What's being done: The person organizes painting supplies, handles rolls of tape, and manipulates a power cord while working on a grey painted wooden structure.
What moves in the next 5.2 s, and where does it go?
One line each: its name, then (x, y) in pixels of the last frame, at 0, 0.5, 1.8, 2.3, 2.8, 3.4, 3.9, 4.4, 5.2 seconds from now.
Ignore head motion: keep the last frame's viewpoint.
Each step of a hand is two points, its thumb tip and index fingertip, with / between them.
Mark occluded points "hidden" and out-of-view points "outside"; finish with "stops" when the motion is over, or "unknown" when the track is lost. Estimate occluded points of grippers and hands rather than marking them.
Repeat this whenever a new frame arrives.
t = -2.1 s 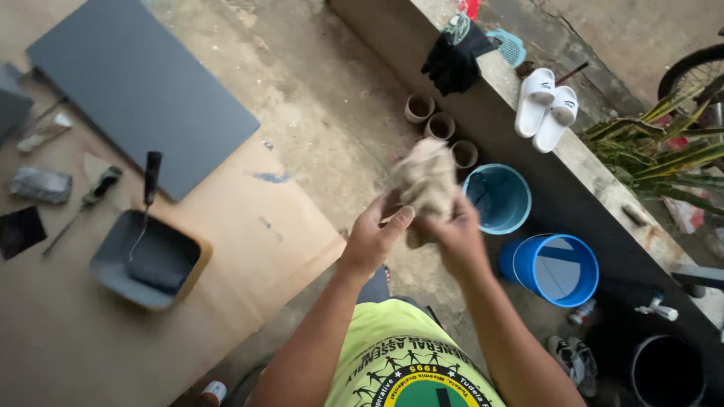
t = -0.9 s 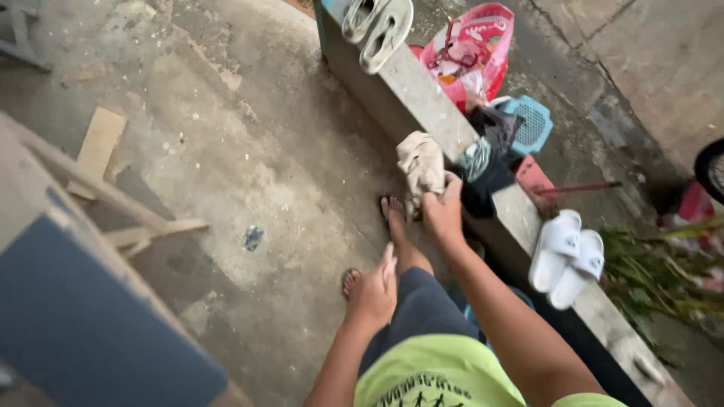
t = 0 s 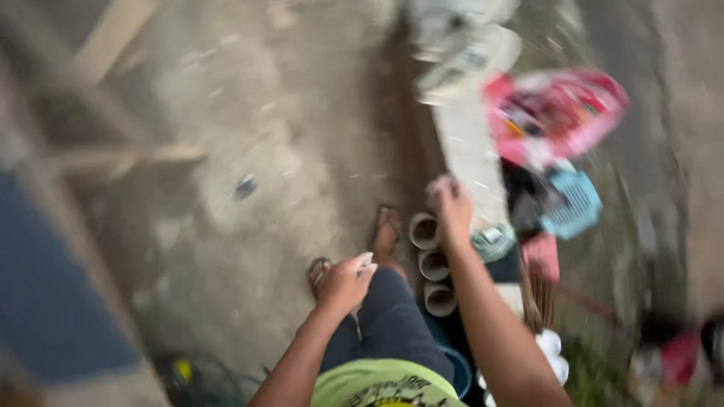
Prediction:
left hand: (372, 264)/(371, 252) (276, 381)/(281, 373) outside outside outside outside outside outside outside
right hand: (440, 182)/(447, 176) (268, 344)/(270, 337) outside outside outside outside outside outside outside

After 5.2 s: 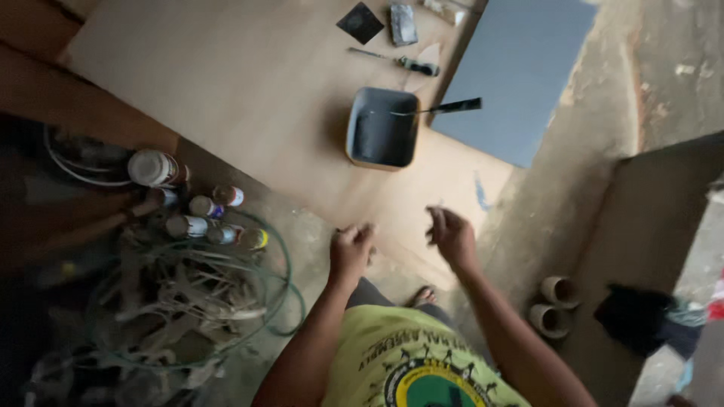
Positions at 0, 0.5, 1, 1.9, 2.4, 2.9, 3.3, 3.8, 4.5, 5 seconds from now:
paint tub with small roller: (384, 129) (380, 124) (323, 87) (290, 55) stops
green-handled screwdriver: (402, 62) (402, 62) (402, 62) (409, 66) (365, 92) (326, 80) (326, 87) stops
worn grey sandpaper pad: (403, 24) (403, 24) (403, 24) (403, 24) (403, 24) (403, 24) (403, 24) (411, 41) (552, 232) outside
left hand: (377, 230)/(376, 230) (330, 161)/(338, 144) (274, 115)/(270, 91) (314, 119)/(322, 113) (298, 116)/(307, 112) (300, 123)/(310, 124) (305, 119)/(313, 125) (342, 112)/(349, 115) (544, 207)/(538, 213) (721, 309)/(715, 290)
right hand: (437, 213)/(428, 209) (406, 152)/(408, 141) (344, 114)/(346, 103) (419, 73)/(416, 60) (374, 106)/(373, 108) (315, 83)/(327, 87) (391, 56)/(400, 49) (414, 66)/(408, 66) (581, 247)/(565, 253) outside

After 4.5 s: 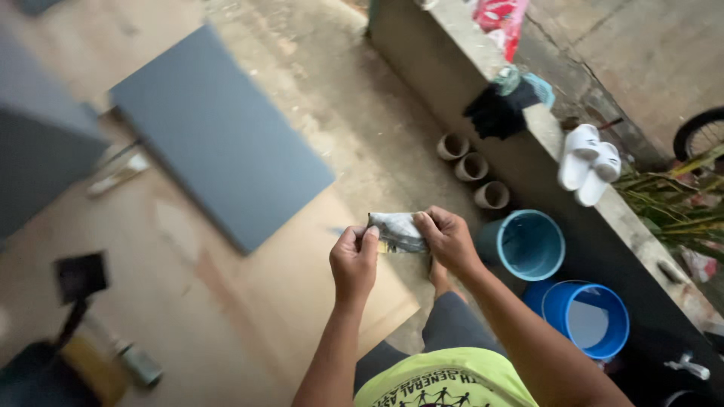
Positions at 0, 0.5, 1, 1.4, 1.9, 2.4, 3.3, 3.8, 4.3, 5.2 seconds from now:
worn grey sandpaper pad: (397, 232) (525, 77) hidden hidden hidden hidden hidden hidden hidden hidden
small white paintbrush: (118, 174) (118, 174) (118, 174) (118, 174) (118, 174) (260, 360) outside outside outside hidden
left hand: (370, 230)/(374, 238) (514, 108)/(497, 97) (506, 107)/(497, 102) (451, 193)/(454, 196) (290, 394)/(290, 377) outside outside outside outside outside
right hand: (421, 213)/(420, 228) (530, 91)/(526, 93) (491, 85)/(486, 91) (438, 168)/(433, 175) (237, 345)/(231, 358) outside outside outside outside outside

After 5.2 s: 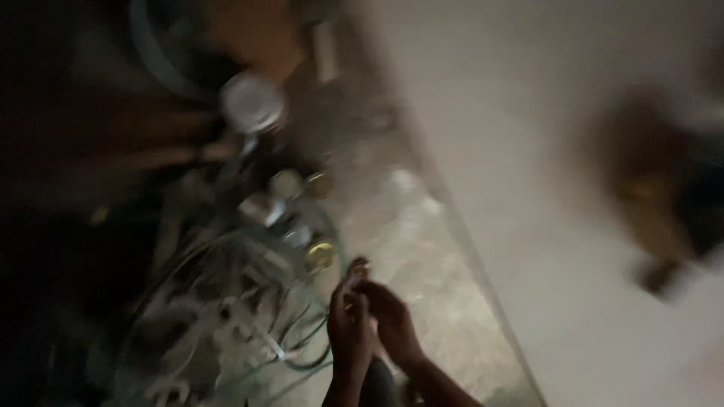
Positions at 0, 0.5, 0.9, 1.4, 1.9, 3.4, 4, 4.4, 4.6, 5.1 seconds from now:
green-handled screwdriver: (662, 275) (662, 275) (662, 275) (662, 275) (662, 275) (678, 230) (707, 286) outside outside outside
black square scraper blades: outside outside outside outside outside outside outside outside outside (693, 187)
left hand: (356, 297)/(361, 280) outside outside outside outside outside outside outside outside outside
right hand: (369, 302)/(363, 285) outside outside outside outside (703, 236)/(714, 239) outside/(723, 293) outside outside outside

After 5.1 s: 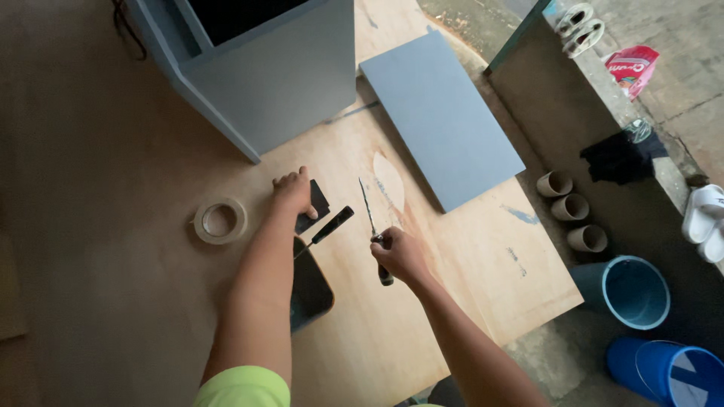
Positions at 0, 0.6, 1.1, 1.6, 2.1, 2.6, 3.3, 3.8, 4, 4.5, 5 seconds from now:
green-handled screwdriver: (377, 237) (316, 239) (189, 349) (170, 367) (446, 289) outside (665, 120) (626, 38) outside outside outside
black square scraper blades: (313, 206) (285, 211) (256, 312) (238, 333) (448, 283) (690, 265) (614, 141) (590, 72) (572, 30) outside outside
roll of masking tape: (219, 220) (219, 220) (219, 220) (220, 220) (521, 267) outside (656, 133) (627, 8) outside outside outside
left hand: (317, 215)/(303, 178) (262, 214)/(261, 206) (221, 324)/(235, 329) (200, 344)/(218, 351) (445, 279)/(436, 292) outside/(688, 268) (646, 129)/(623, 143) (602, 47)/(592, 70) (581, 2)/(576, 25) outside outside
right hand: (372, 249)/(381, 241) (328, 247)/(333, 233) (232, 256)/(238, 253) (224, 247)/(224, 237) (551, 283)/(533, 266) outside (674, 91)/(659, 99) outside outside outside outside

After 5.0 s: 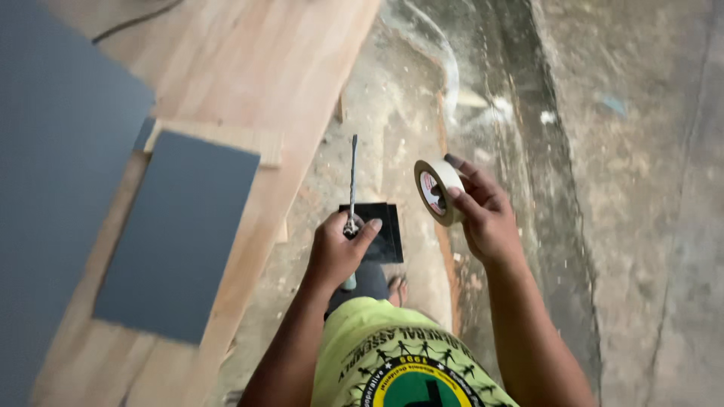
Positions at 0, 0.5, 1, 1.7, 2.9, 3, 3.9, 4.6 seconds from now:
green-handled screwdriver: (351, 224) outside outside outside outside outside outside outside
black square scraper blades: (377, 233) (410, 4) outside outside outside outside outside outside
roll of masking tape: (439, 191) outside outside outside outside outside outside outside
left hand: (376, 221)/(359, 232) outside/(396, 8) outside outside outside outside outside outside
right hand: (449, 191)/(452, 158) outside outside outside outside outside outside outside

